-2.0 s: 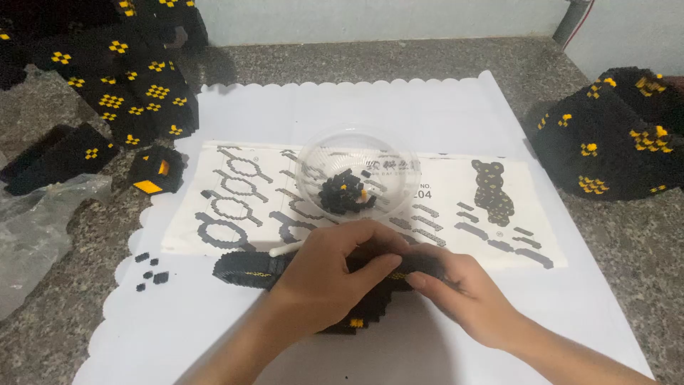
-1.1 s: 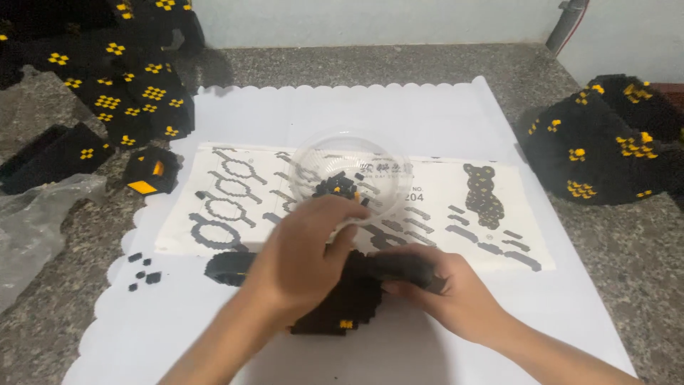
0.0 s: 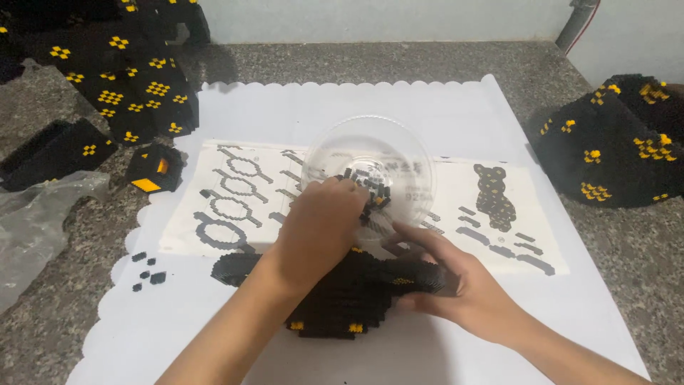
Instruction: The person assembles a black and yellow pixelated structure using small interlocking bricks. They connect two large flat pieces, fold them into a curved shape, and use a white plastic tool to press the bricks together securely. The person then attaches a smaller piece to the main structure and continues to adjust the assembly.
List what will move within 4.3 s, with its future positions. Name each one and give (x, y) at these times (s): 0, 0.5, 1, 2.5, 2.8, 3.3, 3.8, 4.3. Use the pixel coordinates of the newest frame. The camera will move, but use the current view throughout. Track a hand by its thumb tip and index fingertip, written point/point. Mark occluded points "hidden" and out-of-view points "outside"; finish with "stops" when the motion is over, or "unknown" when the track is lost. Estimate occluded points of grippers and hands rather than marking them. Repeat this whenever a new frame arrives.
left hand: (341, 214)/(354, 215) (334, 222)/(358, 208) (328, 222)/(360, 211) (351, 239)/(375, 209) (337, 218)/(358, 213) (338, 220)/(346, 218) (331, 218)/(352, 218) (393, 231)/(392, 234)

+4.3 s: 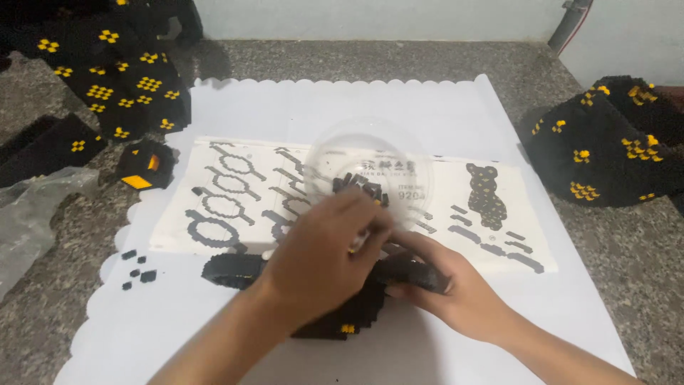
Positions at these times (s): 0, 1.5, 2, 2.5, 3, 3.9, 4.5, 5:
black and yellow brick bear head with ears: (333, 293) (326, 282) stops
left hand: (385, 230)/(383, 232) (371, 280)/(382, 254) (367, 285)/(366, 262) (364, 296)/(372, 268) (369, 298)/(375, 271) (353, 249)/(362, 232) (374, 269)/(389, 256) (392, 281)/(395, 262)
right hand: (394, 288)/(384, 231) (393, 284)/(375, 263) (393, 290)/(376, 264) (396, 294)/(381, 269) (393, 289)/(375, 270) (395, 288)/(380, 266) (395, 291)/(385, 270) (399, 291)/(389, 273)

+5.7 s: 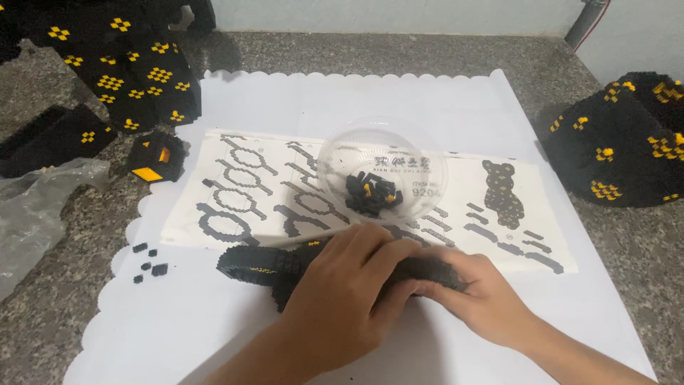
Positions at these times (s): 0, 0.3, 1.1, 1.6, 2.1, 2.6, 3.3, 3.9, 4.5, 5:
left hand: (415, 277)/(419, 248) (414, 279)/(421, 254) (397, 260)/(417, 252) (408, 265)/(427, 253) (410, 271)/(427, 257) (413, 280)/(410, 266) (410, 283)/(406, 265) (408, 291)/(409, 263) (390, 290)/(398, 262) (390, 289)/(395, 264)
right hand: (416, 283)/(404, 258) (418, 287)/(406, 261) (416, 294)/(404, 267) (416, 295)/(406, 268) (416, 293)/(409, 272) (417, 292)/(406, 270) (416, 292)/(406, 268) stops

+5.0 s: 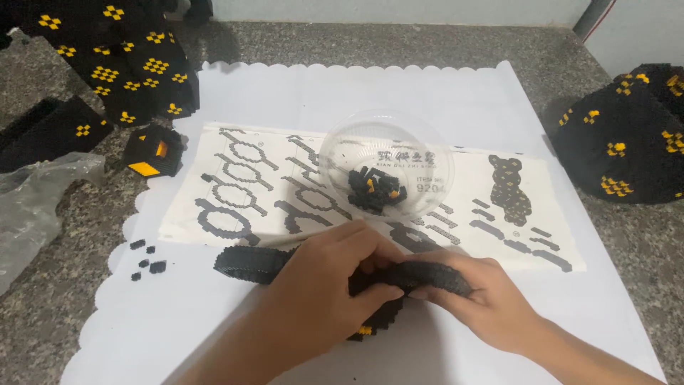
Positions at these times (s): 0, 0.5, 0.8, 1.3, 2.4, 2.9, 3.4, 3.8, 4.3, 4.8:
left hand: (395, 290)/(401, 264) (401, 286)/(403, 265) (394, 256)/(404, 252) (427, 288)/(425, 256) (434, 242)/(438, 234) (426, 256)/(437, 252) (438, 273)/(457, 261) (431, 269)/(463, 252) (415, 243)/(448, 223) (419, 248)/(444, 228)
right hand: (420, 291)/(408, 263) (419, 289)/(408, 259) (419, 290)/(407, 260) (424, 287)/(413, 262) (435, 260)/(426, 255) (423, 279)/(420, 262) (425, 280)/(430, 279) (425, 279)/(427, 269) (424, 260)/(422, 248) (431, 260)/(425, 243)

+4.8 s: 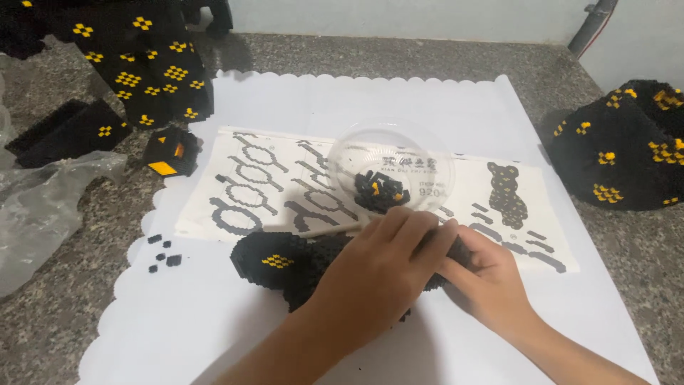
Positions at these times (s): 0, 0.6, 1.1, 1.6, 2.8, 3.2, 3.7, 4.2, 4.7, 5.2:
black and yellow brick bear head with ears: (351, 276) (352, 277) (359, 275) (361, 275) (365, 259) (367, 255) (366, 249) stops
left hand: (423, 244)/(446, 225) (419, 246)/(442, 224) (284, 184)/(276, 201) (282, 298)/(312, 216) (294, 249)/(303, 233) (294, 242)/(306, 218) (281, 232)/(296, 212) (258, 222)/(286, 196) (260, 217)/(283, 190) (262, 214)/(284, 194)
right hand: (433, 259)/(427, 244) (434, 255)/(440, 218) (442, 247)/(443, 222) (443, 240)/(444, 216) (494, 198)/(492, 232) (486, 219)/(459, 221) (465, 221)/(451, 221) (473, 225)/(451, 214) stops

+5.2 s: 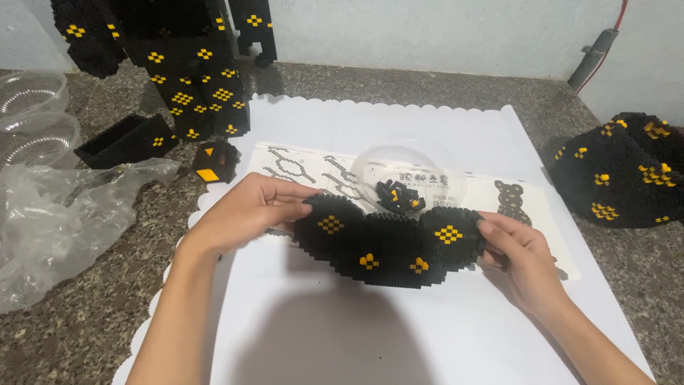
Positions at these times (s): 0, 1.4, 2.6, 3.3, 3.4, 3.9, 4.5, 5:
black and yellow brick bear head with ears: (389, 246) (391, 251) (396, 257) (398, 258) (397, 256) (396, 243) (390, 260) (387, 251)
left hand: (309, 210)/(323, 195) (318, 256)/(335, 225) (316, 249)/(330, 218) (317, 242)/(336, 233) (318, 230)/(331, 228) (324, 200)/(335, 195) (308, 246)/(321, 230) (296, 253)/(317, 225)
right hand: (482, 225)/(465, 221) (495, 225)/(485, 237) (504, 218)/(482, 236) (493, 213)/(461, 234) (500, 211)/(472, 244) (476, 233)/(505, 248) (473, 256)/(470, 249) (467, 268)/(466, 240)

